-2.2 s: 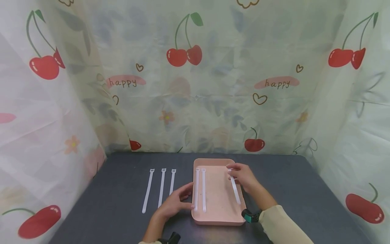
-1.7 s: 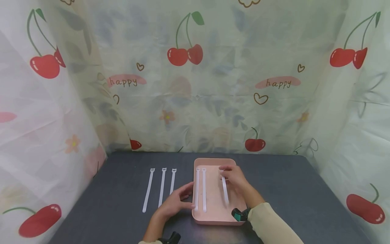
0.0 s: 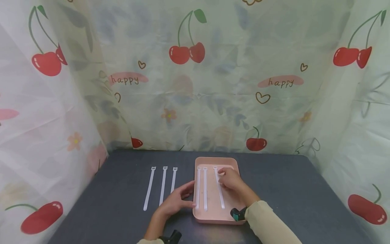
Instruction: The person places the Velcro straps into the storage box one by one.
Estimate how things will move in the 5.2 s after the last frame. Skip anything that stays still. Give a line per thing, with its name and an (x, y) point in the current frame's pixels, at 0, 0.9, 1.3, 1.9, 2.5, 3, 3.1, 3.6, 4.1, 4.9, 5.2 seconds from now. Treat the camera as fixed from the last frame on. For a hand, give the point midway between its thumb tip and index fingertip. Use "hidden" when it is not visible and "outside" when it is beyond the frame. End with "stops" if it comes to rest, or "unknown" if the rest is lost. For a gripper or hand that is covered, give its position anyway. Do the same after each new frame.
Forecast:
white Velcro strap: (219, 188) (212, 188) stops
left hand: (196, 189) (196, 189) (196, 189) (196, 189) (196, 189) (196, 189) (196, 189) (196, 189) (191, 182) (169, 177) (163, 177)
right hand: (217, 174) (211, 176) (210, 177) (215, 171) (230, 169) (238, 176) (238, 177) (237, 181) stops

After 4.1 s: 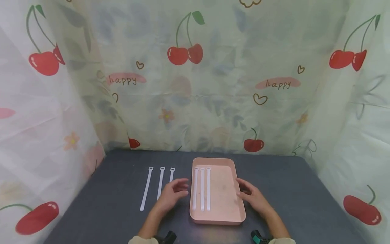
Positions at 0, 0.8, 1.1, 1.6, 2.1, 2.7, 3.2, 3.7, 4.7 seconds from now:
white Velcro strap: (146, 189) (146, 189) (146, 189) (147, 189) (146, 188) (144, 188) (149, 181) (161, 177) (185, 182)
left hand: (188, 183) (166, 178) (161, 177) (154, 177) (152, 178) (151, 177) (155, 168) (166, 164) (190, 169)

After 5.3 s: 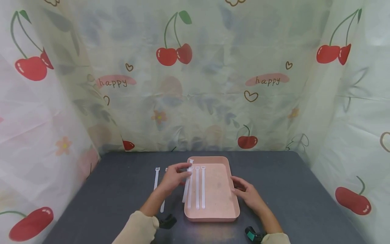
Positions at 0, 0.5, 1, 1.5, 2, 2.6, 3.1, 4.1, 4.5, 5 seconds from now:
white Velcro strap: (188, 181) (195, 182) (202, 181) (209, 182) (216, 189) (216, 189) (221, 188) (226, 187) stops
left hand: (192, 167) (202, 169) (207, 168) (208, 169) (216, 174) (217, 178) (220, 178) (224, 176) (226, 177) (221, 175)

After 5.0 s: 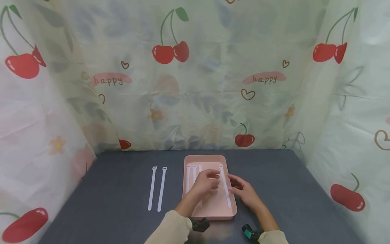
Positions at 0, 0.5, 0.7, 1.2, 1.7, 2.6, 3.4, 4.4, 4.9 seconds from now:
white Velcro strap: (152, 188) (152, 188) (152, 188) (152, 188) (152, 188) (152, 188) (149, 189) (151, 184) (163, 179)
left hand: (219, 174) (211, 170) (205, 171) (193, 172) (177, 170) (159, 173) (154, 177) (156, 171) (168, 166)

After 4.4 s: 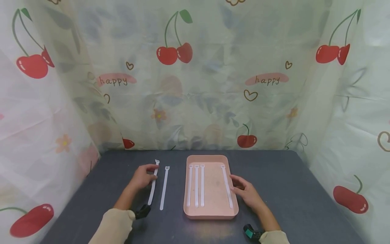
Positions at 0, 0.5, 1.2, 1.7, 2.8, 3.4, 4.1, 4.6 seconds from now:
white Velcro strap: (154, 183) (165, 178) (183, 179) (191, 180) (209, 183) (216, 187) (216, 187) (219, 187)
left hand: (159, 170) (170, 165) (187, 166) (196, 166) (209, 171) (216, 175) (215, 176) (219, 176)

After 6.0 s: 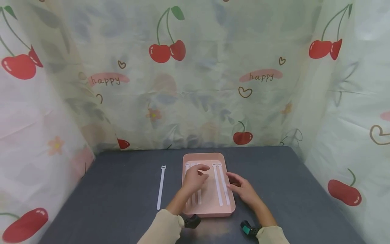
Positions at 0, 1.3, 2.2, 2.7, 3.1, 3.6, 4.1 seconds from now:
left hand: (208, 170) (177, 177) (165, 178) stops

